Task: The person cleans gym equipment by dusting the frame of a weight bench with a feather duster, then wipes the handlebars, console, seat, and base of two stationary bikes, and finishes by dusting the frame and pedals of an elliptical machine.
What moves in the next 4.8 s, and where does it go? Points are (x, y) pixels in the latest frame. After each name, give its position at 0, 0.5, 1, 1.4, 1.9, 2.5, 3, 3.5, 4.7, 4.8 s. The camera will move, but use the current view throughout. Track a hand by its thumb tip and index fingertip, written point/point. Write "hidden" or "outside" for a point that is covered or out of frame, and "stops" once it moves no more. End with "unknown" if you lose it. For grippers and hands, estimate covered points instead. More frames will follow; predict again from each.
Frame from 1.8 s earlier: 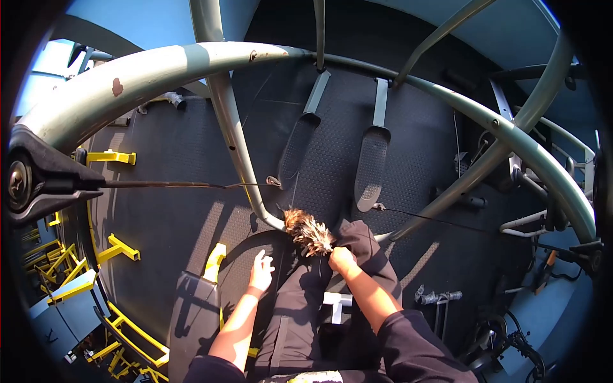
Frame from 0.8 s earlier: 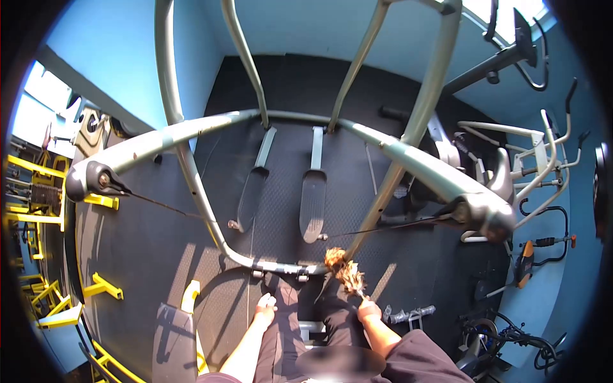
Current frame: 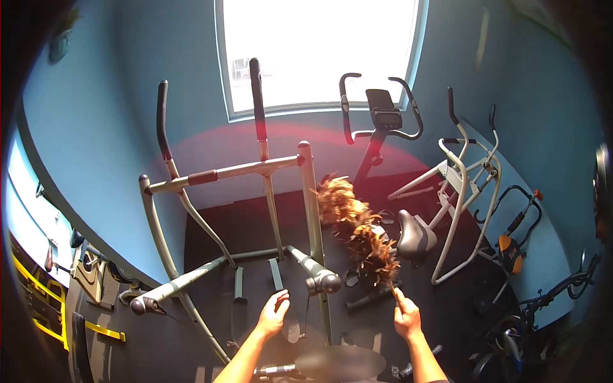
brown feather duster: (362, 235) (291, 120) (283, 243) (292, 197) (326, 232) (325, 183) (309, 259) (341, 257) (332, 364) (317, 373)
left hand: (287, 303)/(286, 293) (332, 253)/(324, 245) (323, 252)/(320, 250) (320, 254)/(318, 252) (319, 255)/(318, 254) (315, 255)/(318, 253) (316, 254)/(314, 249) (343, 273)/(340, 273) (330, 274)/(340, 268) (334, 276)/(344, 272)
right hand: (399, 306)/(396, 291) (313, 186)/(304, 174) (343, 270)/(333, 259) (348, 239)/(341, 224) (342, 273)/(338, 263) (364, 252)/(362, 232) (385, 276)/(373, 271) (387, 304)/(383, 297) (324, 375)/(321, 374) (315, 379)/(316, 379)

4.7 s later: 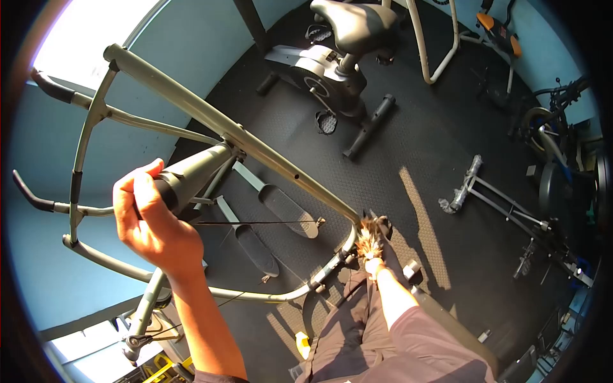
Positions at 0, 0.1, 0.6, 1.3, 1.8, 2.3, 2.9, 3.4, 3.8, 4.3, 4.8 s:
brown feather duster: (369, 239) (360, 259) (309, 199) (332, 233) (349, 112) (399, 25) (424, 10) (366, 4) outside (382, 73) (424, 28)
left hand: (150, 185)/(144, 161) (152, 185)/(151, 163) (144, 183)/(155, 173) (130, 185)/(136, 188) (132, 189)/(138, 184) (142, 193)/(151, 183) (257, 29)/(248, 16) (363, 31)/(332, 33) (353, 43)/(333, 48) (306, 33)/(335, 31) (336, 31)/(341, 41)
right hand: (368, 258)/(365, 259) (362, 268)/(363, 266) (358, 233)/(358, 229) (387, 275)/(383, 268) (445, 205)/(438, 189) (481, 102)/(470, 85) (468, 73)/(463, 62) (452, 43)/(443, 32) (433, 32)/(422, 23) (460, 99)/(465, 100) (467, 82)/(469, 90)

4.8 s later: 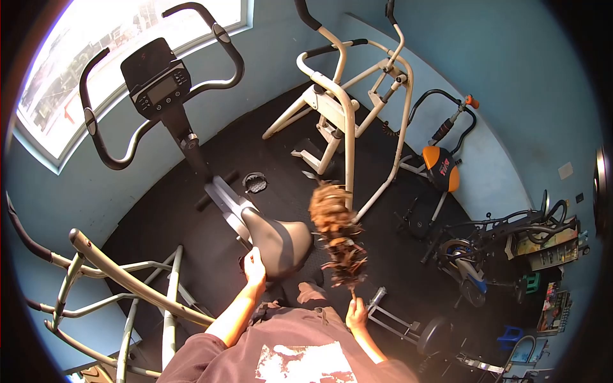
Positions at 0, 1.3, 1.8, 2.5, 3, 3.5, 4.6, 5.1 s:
brown feather duster: (339, 237) (228, 132) (184, 46) (173, 33) (170, 75) (114, 38) (171, 130) (99, 86)
left hand: (256, 249)/(260, 251) (298, 250)/(285, 244) (249, 235)/(233, 229) (244, 168)/(234, 164) (241, 145)/(231, 140) (233, 175)/(214, 175) (225, 266)/(206, 261) (234, 268)/(216, 262)
right hand: (352, 301)/(353, 304) (319, 159)/(312, 157) (282, 58)/(273, 53) (247, 23)/(238, 22) (245, 47)/(232, 42) (177, 34)/(166, 32) (234, 159)/(225, 146) (149, 145)/(134, 135)

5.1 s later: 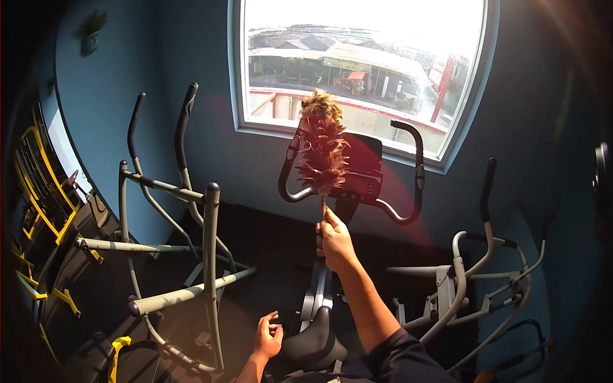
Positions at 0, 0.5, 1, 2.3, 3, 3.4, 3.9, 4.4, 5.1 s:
brown feather duster: (323, 148) (306, 192) (303, 205) (441, 146) (396, 228) (379, 242) (386, 218) (414, 172) (344, 251)
left hand: (280, 329)/(276, 314) (276, 329)/(272, 315) (280, 331)/(275, 316) (373, 303)/(371, 288) (381, 306)/(379, 291) (363, 313)/(360, 297) (357, 315)/(356, 300) (360, 312)/(358, 298) (326, 325)/(321, 312)
right hand: (321, 223)/(318, 205) (297, 277)/(303, 258) (303, 284)/(305, 268) (459, 205)/(458, 193) (388, 284)/(389, 273) (390, 297)/(388, 286) (389, 276)/(384, 267) (411, 237)/(415, 220) (391, 299)/(386, 287)

